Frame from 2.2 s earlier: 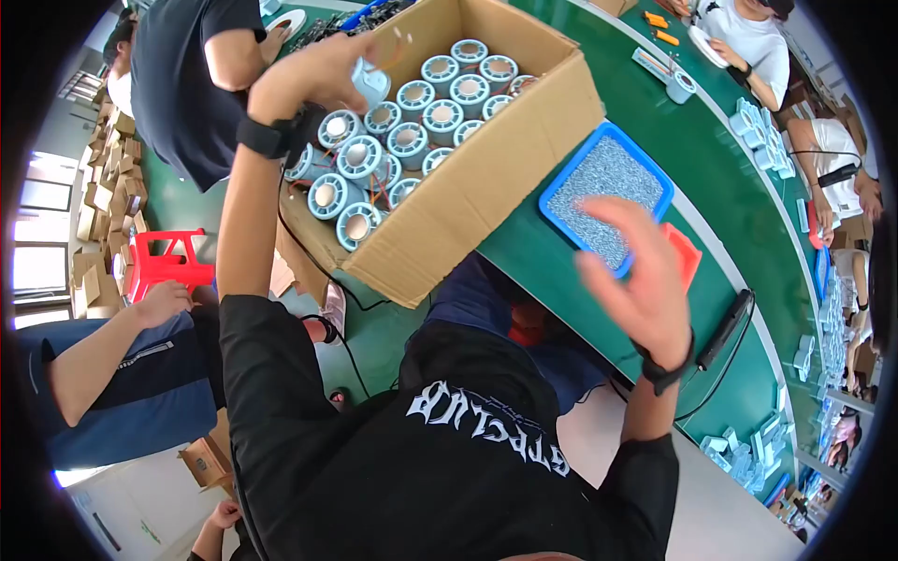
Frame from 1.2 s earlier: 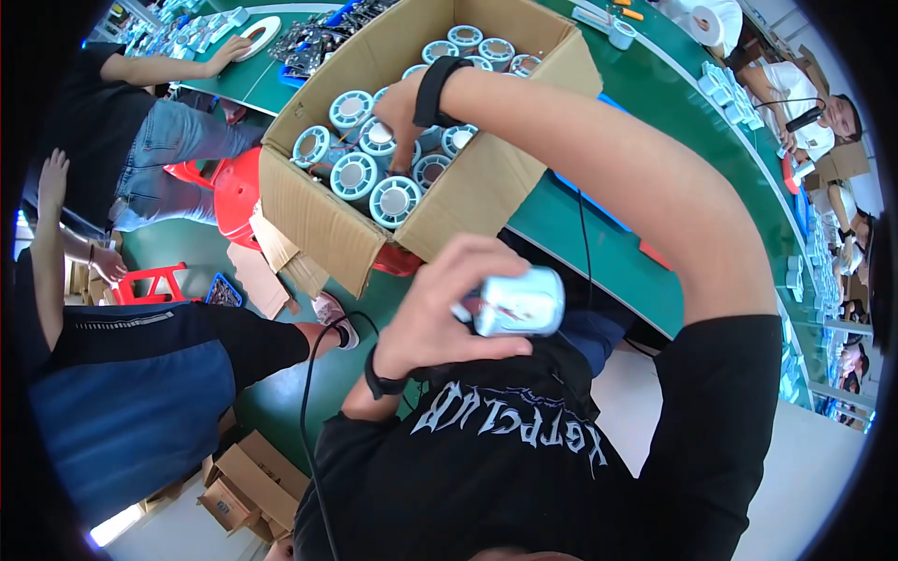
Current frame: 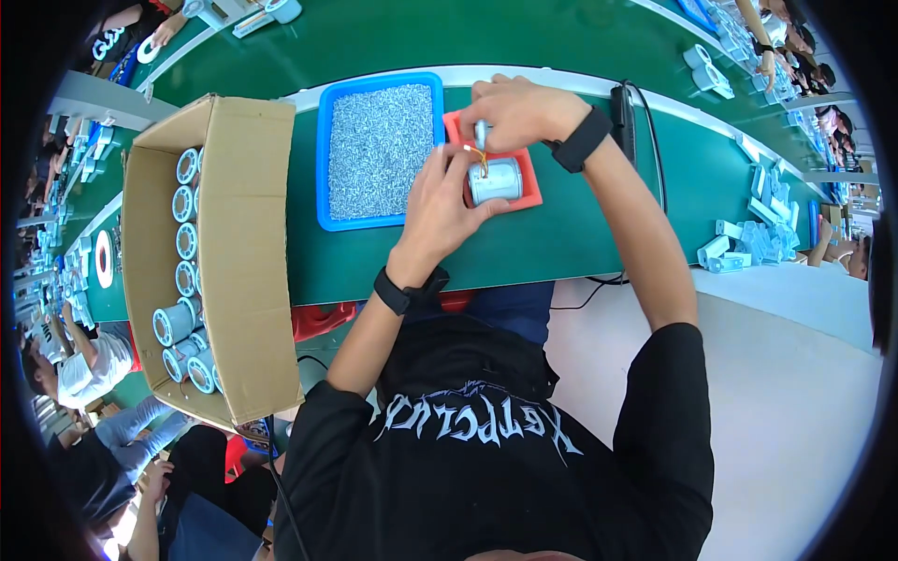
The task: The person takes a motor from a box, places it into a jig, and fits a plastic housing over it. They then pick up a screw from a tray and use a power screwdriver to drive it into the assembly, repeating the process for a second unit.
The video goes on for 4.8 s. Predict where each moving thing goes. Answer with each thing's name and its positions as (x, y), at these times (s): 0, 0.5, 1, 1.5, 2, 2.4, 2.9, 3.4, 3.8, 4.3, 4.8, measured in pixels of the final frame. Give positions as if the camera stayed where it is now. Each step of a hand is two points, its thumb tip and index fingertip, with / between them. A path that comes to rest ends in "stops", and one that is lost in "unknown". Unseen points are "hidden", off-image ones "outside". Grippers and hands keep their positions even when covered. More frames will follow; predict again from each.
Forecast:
black power screwdriver: (623, 123) (623, 123) (623, 123) (623, 123) (623, 123) (623, 123) (620, 141) (717, 191) (787, 216) (759, 161) (556, 164)
left hand: (502, 206)/(478, 159) (494, 202)/(480, 164) (488, 208)/(488, 168) (491, 216)/(495, 175) (482, 220)/(497, 175) (489, 220)/(502, 176) (475, 220)/(492, 171) (449, 152)/(455, 119) (483, 146)/(491, 114) (491, 153)/(494, 125) (470, 143)/(479, 105)
right hand: (495, 136)/(470, 122) (504, 145)/(486, 110) (501, 160)/(490, 117) (502, 160)/(491, 121) (501, 161)/(495, 124) (542, 151)/(538, 105) (603, 157)/(633, 151) (747, 190)/(735, 145) (859, 292)/(856, 179) (851, 179)/(789, 99) (517, 155)/(554, 146)

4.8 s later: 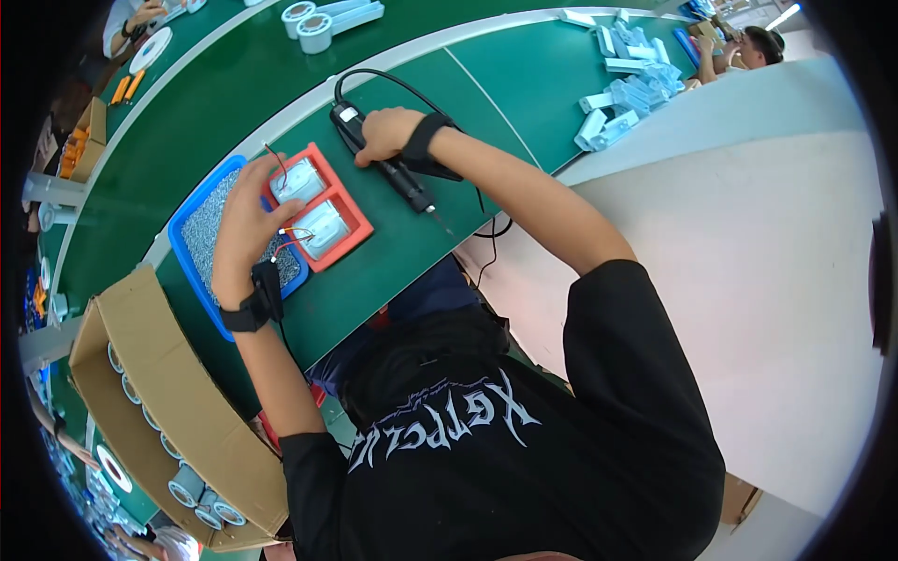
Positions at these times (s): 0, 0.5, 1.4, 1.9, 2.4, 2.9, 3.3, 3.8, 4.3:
light blue plastic handle housing: hidden hidden hidden (516, 78) (454, 91) (468, 94) (470, 48) (340, 75) (306, 144)
light blue plastic handle housing: hidden hidden hidden (522, 86) (481, 125) stops
left hand: (293, 196)/(281, 159) (318, 325)/(306, 307) (308, 330)/(299, 313) (312, 331)/(303, 313) (307, 329)/(293, 313) (265, 211)/(252, 189) (280, 192)/(264, 158) (304, 178)/(303, 171) (299, 183)/(301, 174)
right hand: (348, 171)/(379, 140) (566, 44)/(595, 36) (566, 106)/(575, 96) (494, 68)/(512, 66) (469, 86)/(475, 60) (476, 105)/(483, 92) (476, 53)/(465, 57) (369, 66)/(314, 86) (305, 175)/(283, 139)

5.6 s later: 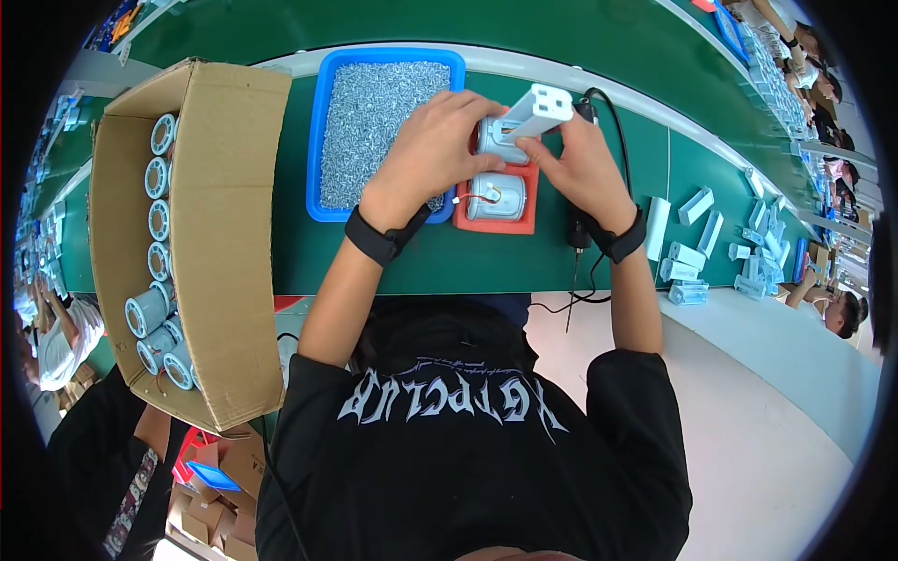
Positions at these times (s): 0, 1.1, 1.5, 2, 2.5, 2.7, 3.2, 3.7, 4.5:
light blue plastic handle housing: (535, 114) (520, 117) (499, 121) (534, 121) stops
light blue plastic handle housing: (657, 227) (657, 227) (657, 227) (657, 227) (653, 225) (664, 207) (568, 230) (562, 224) (521, 210)
left hand: (494, 160)/(496, 112) (496, 163)/(495, 119) (494, 167)/(488, 126) (482, 149)/(488, 104) (483, 207)/(500, 191) (496, 202)/(514, 191) (492, 201)/(508, 192) (507, 208)/(515, 197) (488, 220)/(495, 173)
right hand: (523, 145)/(534, 107) (525, 145)/(527, 98) (511, 148)/(512, 100) (573, 152)/(591, 116) (643, 220)/(668, 214) (651, 207)/(674, 192) (558, 227)/(583, 175) (559, 227)/(562, 187) (512, 216)/(504, 185)

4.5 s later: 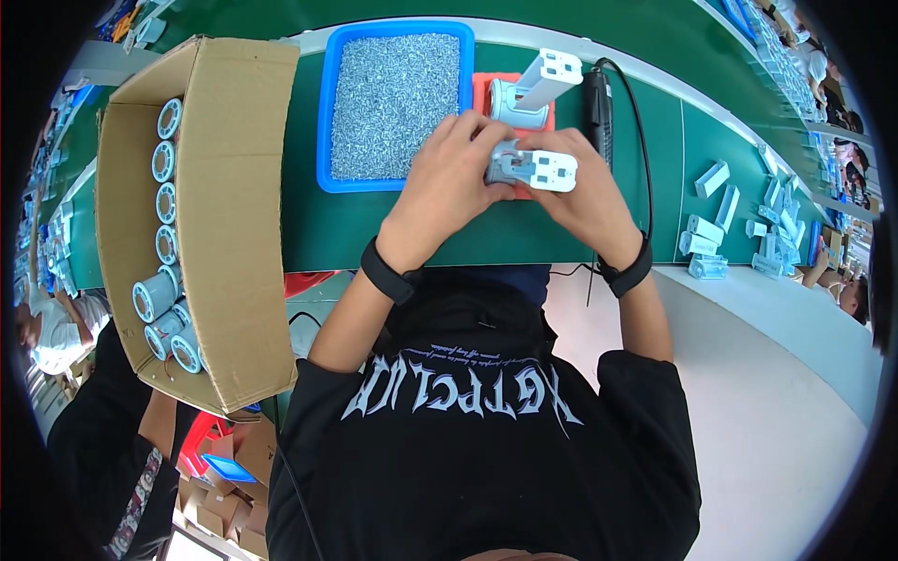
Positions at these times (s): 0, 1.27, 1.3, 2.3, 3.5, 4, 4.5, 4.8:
black power screwdriver: (599, 119) (623, 142) (641, 147) (781, 205) (811, 195) (817, 258) (821, 283) (821, 299)
left hand: (504, 188)/(510, 139) (423, 156)/(422, 148) (422, 156)/(423, 150) (602, 353)/(634, 265) (706, 277)/(704, 222) (415, 186)/(414, 167) (431, 159)/(429, 148) (428, 152)/(426, 148)
right hand: (529, 182)/(519, 150) (608, 131)/(625, 123) (622, 126)/(629, 120) (840, 237)/(824, 198) (854, 204)/(846, 198) unknown

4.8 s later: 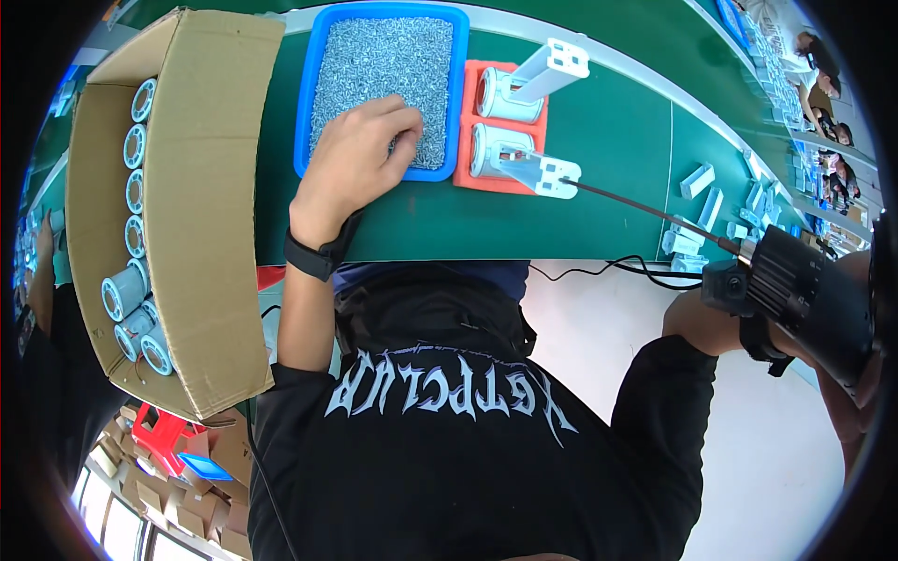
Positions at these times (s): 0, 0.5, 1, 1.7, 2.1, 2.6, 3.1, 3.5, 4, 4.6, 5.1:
black power screwdriver: (811, 306) (779, 256) (760, 216) (764, 214) (743, 228) (741, 215) (726, 197) (713, 173) (779, 136) (600, 129) (600, 129)
light blue plastic handle housing: (542, 173) (542, 173) (550, 156) (553, 167) (557, 166) (557, 166) (557, 166) (553, 156) (539, 204) stops
left hand: (413, 140)/(411, 136) (459, 153)/(463, 141) (499, 160)/(500, 146) (508, 167)/(512, 156) (469, 143)/(469, 133) (411, 135)/(411, 134) (480, 154)/(487, 144) (506, 158)/(511, 135) (451, 105)/(446, 94) outside unknown

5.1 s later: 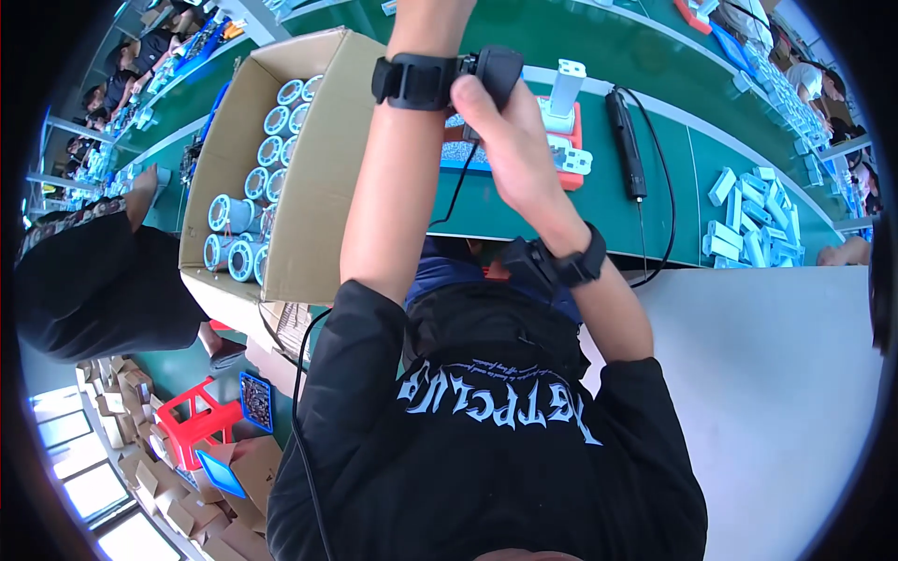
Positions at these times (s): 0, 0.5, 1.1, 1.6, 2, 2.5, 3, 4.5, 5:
black power screwdriver: (626, 144) (626, 144) (626, 144) (626, 144) (629, 155) (773, 101) hidden (633, 8) (601, 18)
light blue plastic handle housing: (567, 87) (567, 87) (567, 87) (567, 87) (567, 87) (567, 87) (566, 86) (565, 83) (582, 110)
left hand: outside outside outside (494, 39)/(483, 29) (509, 159)/(510, 151) (532, 148)/(534, 140) (538, 115)/(536, 107) (559, 109)/(558, 87) (564, 140)/(564, 113)
right hand: (460, 94)/(449, 95) (417, 94)/(427, 104) (439, 148)/(419, 148) (518, 253)/(510, 213) (622, 162)/(646, 153) (810, 124)/(793, 77) unknown

